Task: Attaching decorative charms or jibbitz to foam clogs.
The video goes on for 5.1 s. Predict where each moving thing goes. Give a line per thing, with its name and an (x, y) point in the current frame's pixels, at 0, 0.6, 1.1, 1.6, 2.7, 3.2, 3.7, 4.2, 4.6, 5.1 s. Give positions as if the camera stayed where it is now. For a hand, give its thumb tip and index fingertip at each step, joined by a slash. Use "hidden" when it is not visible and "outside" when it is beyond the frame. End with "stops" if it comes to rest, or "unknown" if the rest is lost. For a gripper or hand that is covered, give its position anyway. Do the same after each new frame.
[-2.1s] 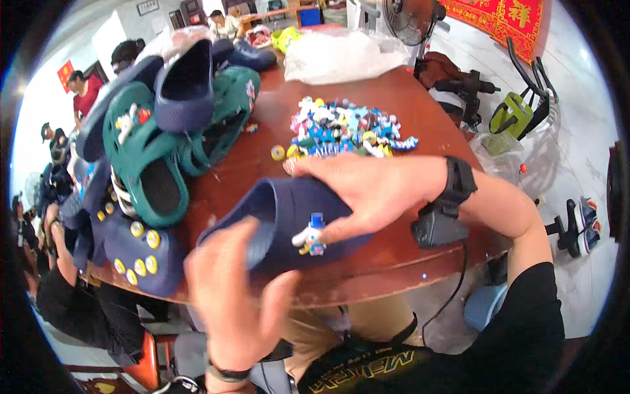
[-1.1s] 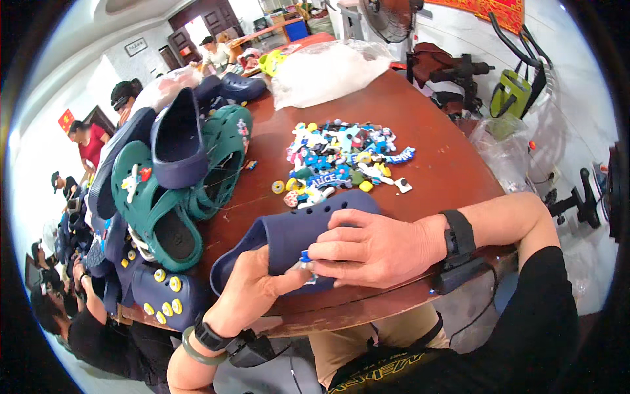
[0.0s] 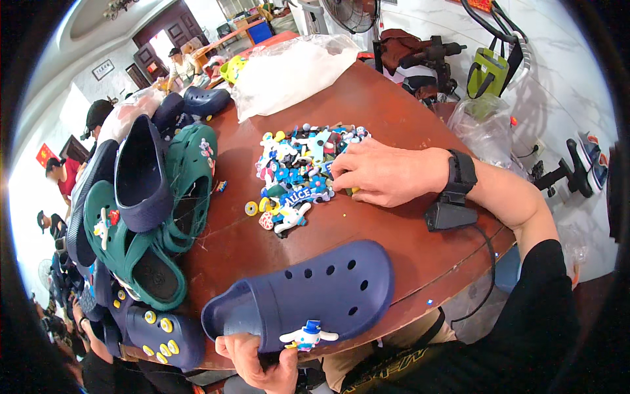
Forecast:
green semicircle charm: hidden (307, 227) (289, 264) (298, 264) (305, 270) stops
yellow square charm: (348, 192) (348, 192) (348, 192) (348, 192) (348, 192) (348, 192) (356, 186) (340, 254) (339, 256) (356, 248)
left hand: (288, 341)/(256, 336) (326, 340)/(264, 329) (323, 340)/(266, 332) (324, 343)/(267, 332) (313, 342)/(256, 332) (303, 343)/(250, 332) (334, 335)/(285, 329) (317, 338)/(258, 328) (333, 334)/(281, 323) (337, 331)/(289, 328)
right hand: (358, 198)/(343, 192) (326, 229)/(313, 223) (308, 267)/(299, 259) (323, 264)/(310, 259) (331, 265)/(340, 252) (363, 175)/(361, 171) (360, 192)/(353, 187) (341, 262)/(333, 258) (343, 259)/(343, 248) (401, 261)/(366, 244)

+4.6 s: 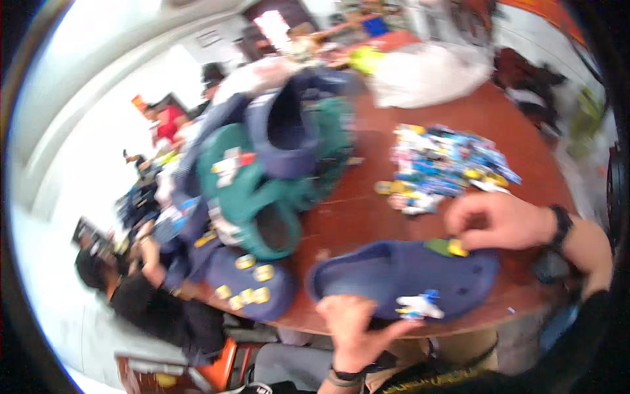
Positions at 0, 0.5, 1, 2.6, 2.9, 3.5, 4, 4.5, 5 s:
yellow square charm: (457, 247) (466, 247) (465, 248) (451, 246) (443, 235) stops
white mouse charm: hidden hidden hidden hidden hidden (486, 198) (468, 255) (466, 253) (459, 238)
left hand: (416, 324)/(381, 299) (424, 320)/(388, 305) (422, 317)/(390, 301) (404, 319)/(369, 300) (390, 326)/(347, 294) (382, 327)/(346, 300) (390, 327)/(345, 304) (395, 330)/(358, 304) (392, 330)/(354, 303)
right hand: (460, 250)/(462, 241) (496, 270)/(477, 245) (476, 255)/(472, 246) (463, 249)/(455, 245) (464, 220)/(459, 219) (486, 208)/(482, 201) (473, 266)/(475, 252) (484, 270)/(477, 256) (489, 221)/(487, 218)

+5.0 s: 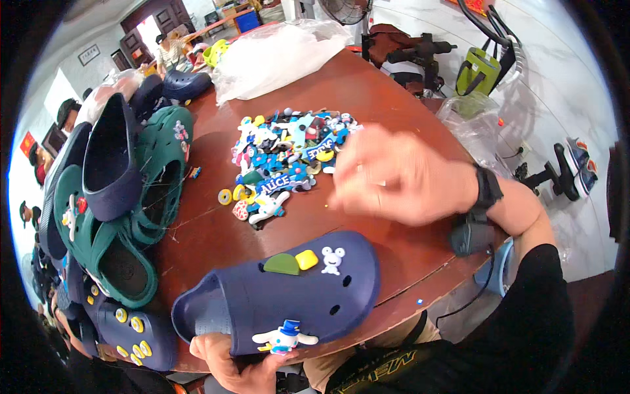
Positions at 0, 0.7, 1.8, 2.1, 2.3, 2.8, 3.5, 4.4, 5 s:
navy foam clog: (278, 295) (273, 291) (268, 293) (266, 288) stops
letter N charm: hidden (377, 177) (328, 303) (322, 296) stops
left hand: (292, 346)/(233, 335) (282, 340)/(219, 329) (299, 338)/(232, 328) (298, 337)/(229, 326) (299, 338)/(233, 327) (289, 336)/(229, 326) (279, 336)/(218, 329) stops
right hand: (355, 213)/(352, 208) (386, 184)/(386, 171) (341, 295)/(328, 292) (354, 292)/(332, 289) (358, 301)/(332, 292) (352, 259)/(339, 252) (340, 168)/(331, 163) (349, 183)/(348, 166) (347, 184)/(347, 164)

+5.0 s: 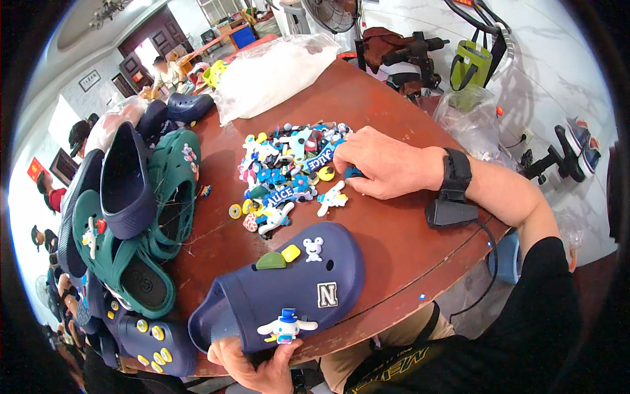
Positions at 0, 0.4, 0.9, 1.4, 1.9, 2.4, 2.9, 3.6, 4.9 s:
small cream charm: hidden hidden hidden (324, 217) (332, 262) (337, 266) (337, 263) (337, 263) (338, 255)
blue flower charm: (352, 172) (337, 174) (332, 180) (326, 186) (319, 193) (319, 193) (319, 193) (319, 193) hidden
left hand: (295, 336)/(238, 333) (294, 336)/(238, 333) (291, 337)/(239, 333) (299, 337)/(240, 335) (305, 339)/(244, 330) (311, 342)/(244, 336) (312, 340)/(251, 339) (315, 341)/(255, 339) (312, 334)/(252, 336)
right hand: (348, 190)/(346, 172) (341, 184)/(338, 176) (318, 177)/(319, 175) (339, 225)/(331, 208) (347, 266)/(332, 264) (372, 267)/(350, 265) (359, 267)/(340, 260) (368, 260)/(337, 268) (349, 259)/(340, 219)

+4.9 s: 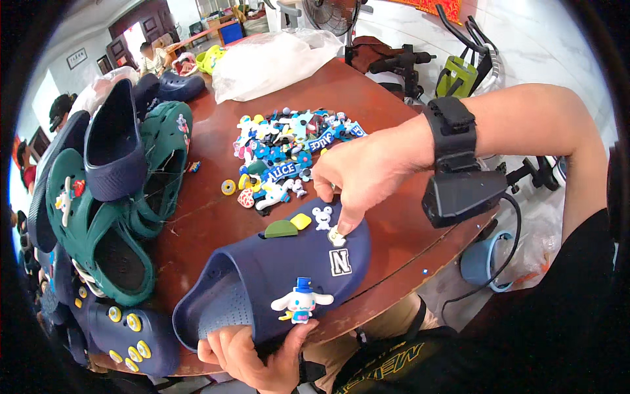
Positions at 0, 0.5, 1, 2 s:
navy foam clog: (276, 276) (276, 275) (270, 274) (305, 255)
left hand: (309, 322)/(248, 324) (310, 318)/(250, 321) (294, 327)/(252, 322) (286, 344)/(250, 334)
right hand: (352, 236)/(339, 199) (343, 236)/(339, 208) (336, 191)/(329, 191) (385, 173)/(342, 171)

